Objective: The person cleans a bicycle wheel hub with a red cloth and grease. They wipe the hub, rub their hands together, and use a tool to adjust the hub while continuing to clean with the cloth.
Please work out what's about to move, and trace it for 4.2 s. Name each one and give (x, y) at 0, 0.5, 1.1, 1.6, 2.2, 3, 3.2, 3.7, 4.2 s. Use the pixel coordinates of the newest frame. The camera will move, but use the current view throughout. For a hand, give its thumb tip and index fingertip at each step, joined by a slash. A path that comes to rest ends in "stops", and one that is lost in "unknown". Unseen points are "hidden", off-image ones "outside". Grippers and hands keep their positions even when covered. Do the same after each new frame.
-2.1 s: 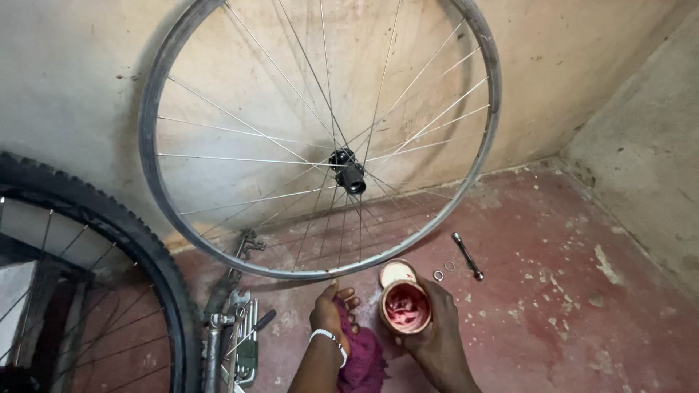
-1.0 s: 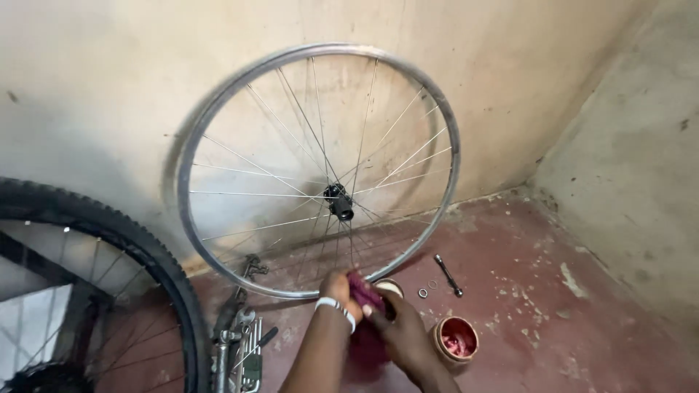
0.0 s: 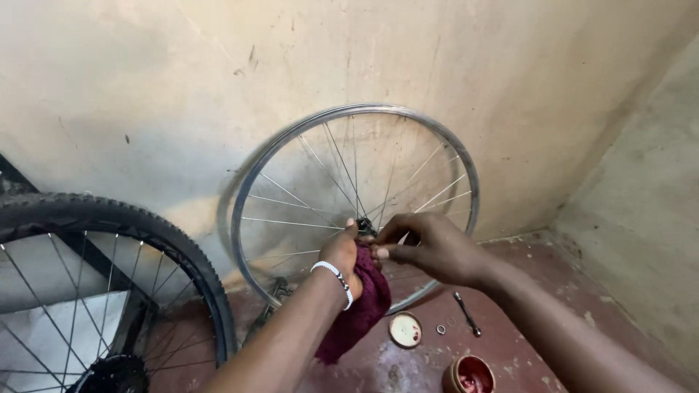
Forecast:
maroon knitted cloth: (362, 302) (397, 290) (392, 290) (389, 288) (403, 291) (418, 293) (417, 292) (426, 276) (415, 292)
left hand: (348, 221)/(368, 237) (363, 222)/(382, 232) (389, 234)/(383, 237) (358, 227)/(373, 227) (369, 226)/(378, 225) (370, 241)/(380, 240) (375, 236)/(381, 241) (378, 223)/(381, 235) (376, 230)/(379, 241)
right hand: (382, 257)/(379, 245) (394, 243)/(395, 242) (398, 240)/(407, 240) (377, 252)/(386, 265) (382, 253)/(383, 260) (388, 249)/(394, 254) (387, 251)/(397, 256) (392, 241)/(400, 248) (380, 263)/(394, 257)

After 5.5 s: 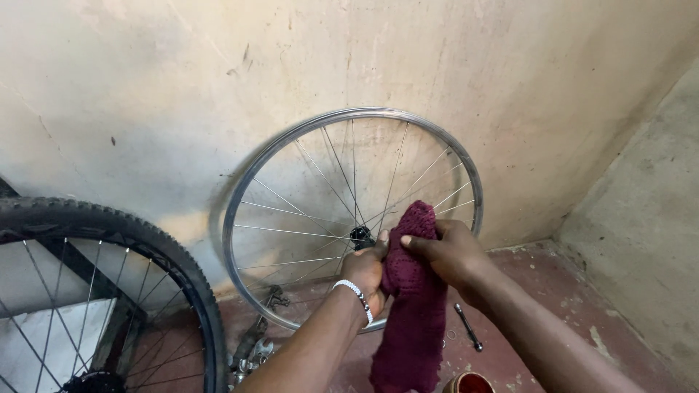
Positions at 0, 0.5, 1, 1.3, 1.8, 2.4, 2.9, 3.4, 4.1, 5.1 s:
maroon knitted cloth: (413, 298) (424, 275) (431, 282) (426, 275) (421, 302) (411, 307) (427, 301) (413, 298) (411, 296) (437, 295)
left hand: (389, 233)/(395, 245) (404, 248)/(398, 246) (387, 240)/(390, 246) (409, 243)/(398, 247) (394, 237)/(404, 240) (394, 242)/(401, 248) (381, 244)/(394, 251) (381, 242)/(392, 249) (376, 238)/(386, 251) (354, 242)/(382, 239)
right hand: (395, 245)/(405, 247) (415, 229)/(422, 237) (432, 214)/(433, 219) (424, 220)/(429, 225) (402, 247)/(409, 238) (392, 275)/(402, 261) (398, 265)/(400, 252) (403, 246)/(412, 246) (410, 250)/(401, 257) (417, 224)/(429, 245)

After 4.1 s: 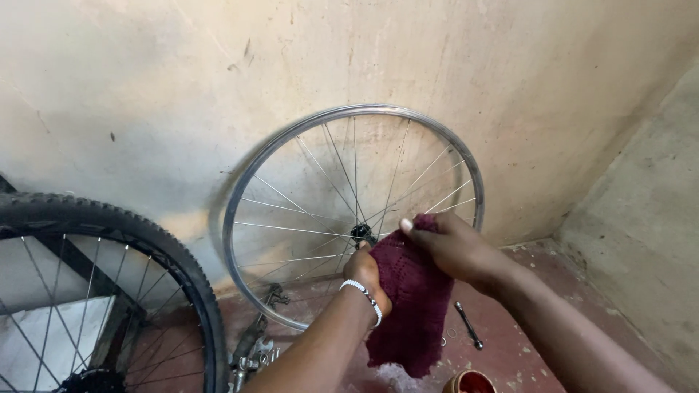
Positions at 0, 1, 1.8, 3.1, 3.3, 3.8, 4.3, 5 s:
maroon knitted cloth: (411, 293) (439, 291) (393, 364) (376, 391) stops
bunch of small steel ball bearings: hidden (375, 263) (371, 245) (430, 254) (413, 239) (397, 249) hidden hidden
left hand: (376, 234)/(386, 248) (354, 239)/(382, 236) (348, 210)/(385, 212) (401, 199)/(411, 212) (361, 217)/(384, 231) (370, 214)/(395, 215) (370, 218)/(423, 200) (370, 212)/(430, 192)
right hand: (410, 246)/(401, 254) (418, 221)/(429, 242) (388, 315)/(388, 324) (437, 231)/(422, 230) (420, 199)/(401, 213) (415, 190)/(388, 195) (367, 228)/(357, 193) (338, 263)/(328, 200)

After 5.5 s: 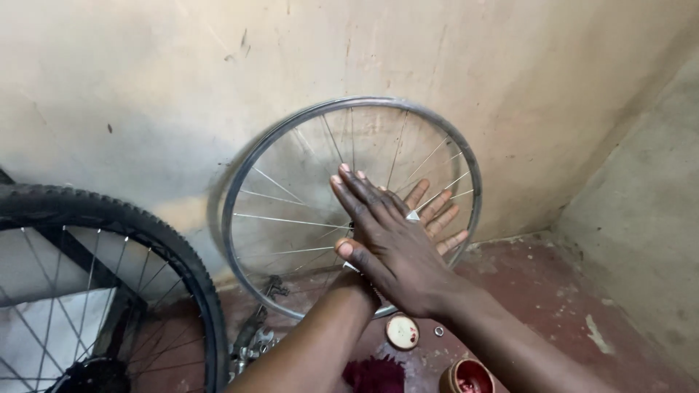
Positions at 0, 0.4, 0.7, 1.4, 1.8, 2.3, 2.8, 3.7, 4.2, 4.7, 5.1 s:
left hand: (369, 201)/(427, 180) (377, 193)/(426, 182) (403, 191)/(447, 198) (377, 190)/(448, 185) (370, 199)/(420, 187) (370, 192)/(417, 183) (373, 205)/(408, 190) (387, 201)/(436, 199) (375, 222)/(432, 222) (384, 248)/(385, 252) (389, 275)/(389, 291)
right hand: (342, 243)/(333, 181) (353, 224)/(349, 167) (335, 229)/(338, 170) (363, 211)/(357, 158) (341, 229)/(335, 173) (332, 243)/(325, 183) (344, 240)/(336, 189) (359, 228)/(353, 177) (475, 155)/(412, 161) (504, 171)/(459, 188) (475, 266)/(464, 278)

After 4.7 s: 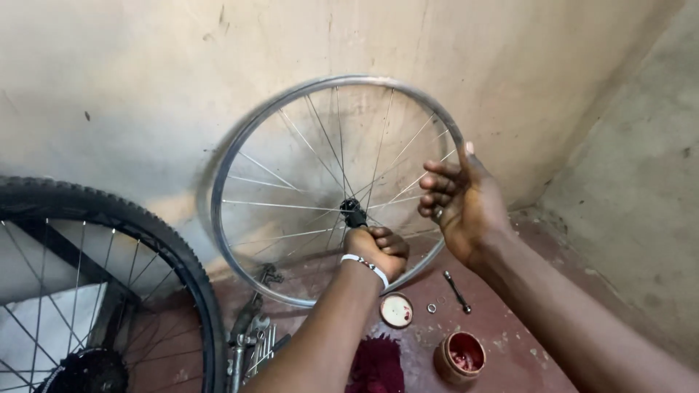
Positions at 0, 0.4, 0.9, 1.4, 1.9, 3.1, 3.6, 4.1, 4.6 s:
left hand: (367, 230)/(367, 233) (373, 256)/(372, 270) (391, 288)/(389, 298) (386, 289)/(389, 298) (380, 284)/(397, 278) (380, 311)/(385, 309) (377, 302)/(386, 298) (380, 328)/(389, 336) (358, 340)/(370, 348)
right hand: (473, 144)/(432, 164) (455, 243)/(445, 254) (501, 344)/(493, 354) (492, 347)/(478, 357) (412, 353)/(403, 360) (400, 351)/(392, 349) (408, 356)/(400, 357) outside outside

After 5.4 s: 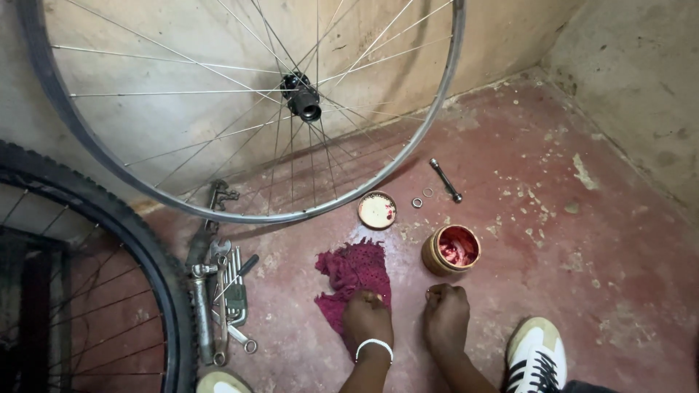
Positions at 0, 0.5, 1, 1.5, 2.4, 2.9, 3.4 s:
left hand: (372, 302)/(377, 303) (378, 300)/(377, 297) (383, 307)/(387, 298) (392, 297)/(387, 294) (369, 272)/(365, 253) (361, 269)/(363, 256) (363, 272)/(368, 261)
right hand: (432, 299)/(431, 296) (449, 301)/(451, 302) (432, 295)/(435, 296) (427, 291)/(428, 296) (410, 228)/(400, 226) (386, 192)/(380, 195) (379, 217)/(378, 229)

